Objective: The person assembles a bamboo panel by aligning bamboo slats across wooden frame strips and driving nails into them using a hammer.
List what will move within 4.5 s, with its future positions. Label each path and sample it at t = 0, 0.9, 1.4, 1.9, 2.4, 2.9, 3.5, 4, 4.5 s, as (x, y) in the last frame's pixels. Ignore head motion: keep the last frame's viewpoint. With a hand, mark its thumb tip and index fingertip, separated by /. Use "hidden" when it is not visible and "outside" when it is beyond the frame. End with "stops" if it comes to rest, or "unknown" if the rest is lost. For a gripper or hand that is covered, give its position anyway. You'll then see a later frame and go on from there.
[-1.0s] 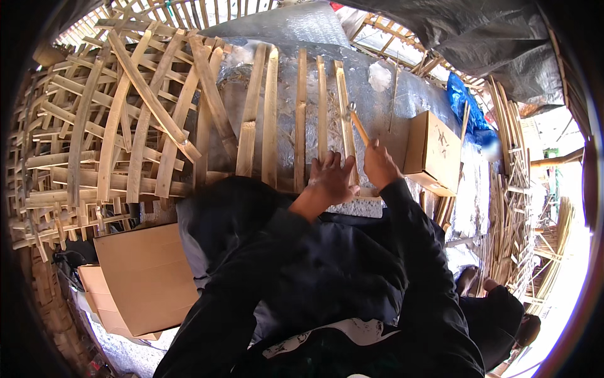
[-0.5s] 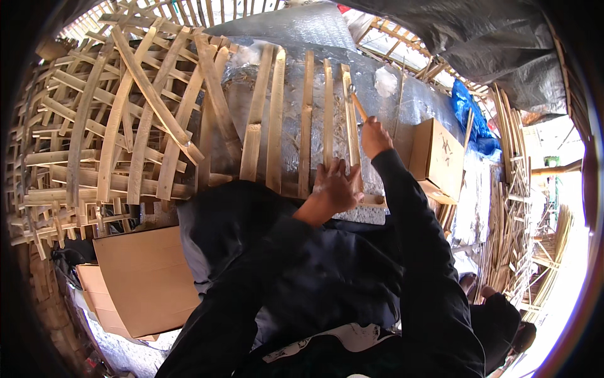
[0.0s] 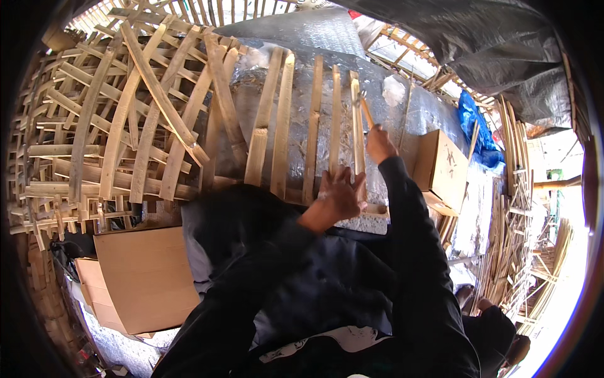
hammer with wooden handle: (368, 114) (364, 97) (374, 158) (373, 105) (379, 115) (381, 132) (373, 98) (381, 154) (370, 86)
right hand: (371, 135)/(375, 132) (359, 116)/(364, 113) (376, 178)/(381, 178) (371, 119)/(376, 123) (391, 131)/(397, 135) (392, 145)/(404, 152) (383, 109)/(387, 113) (390, 174)/(394, 175) (375, 97)/(378, 98)

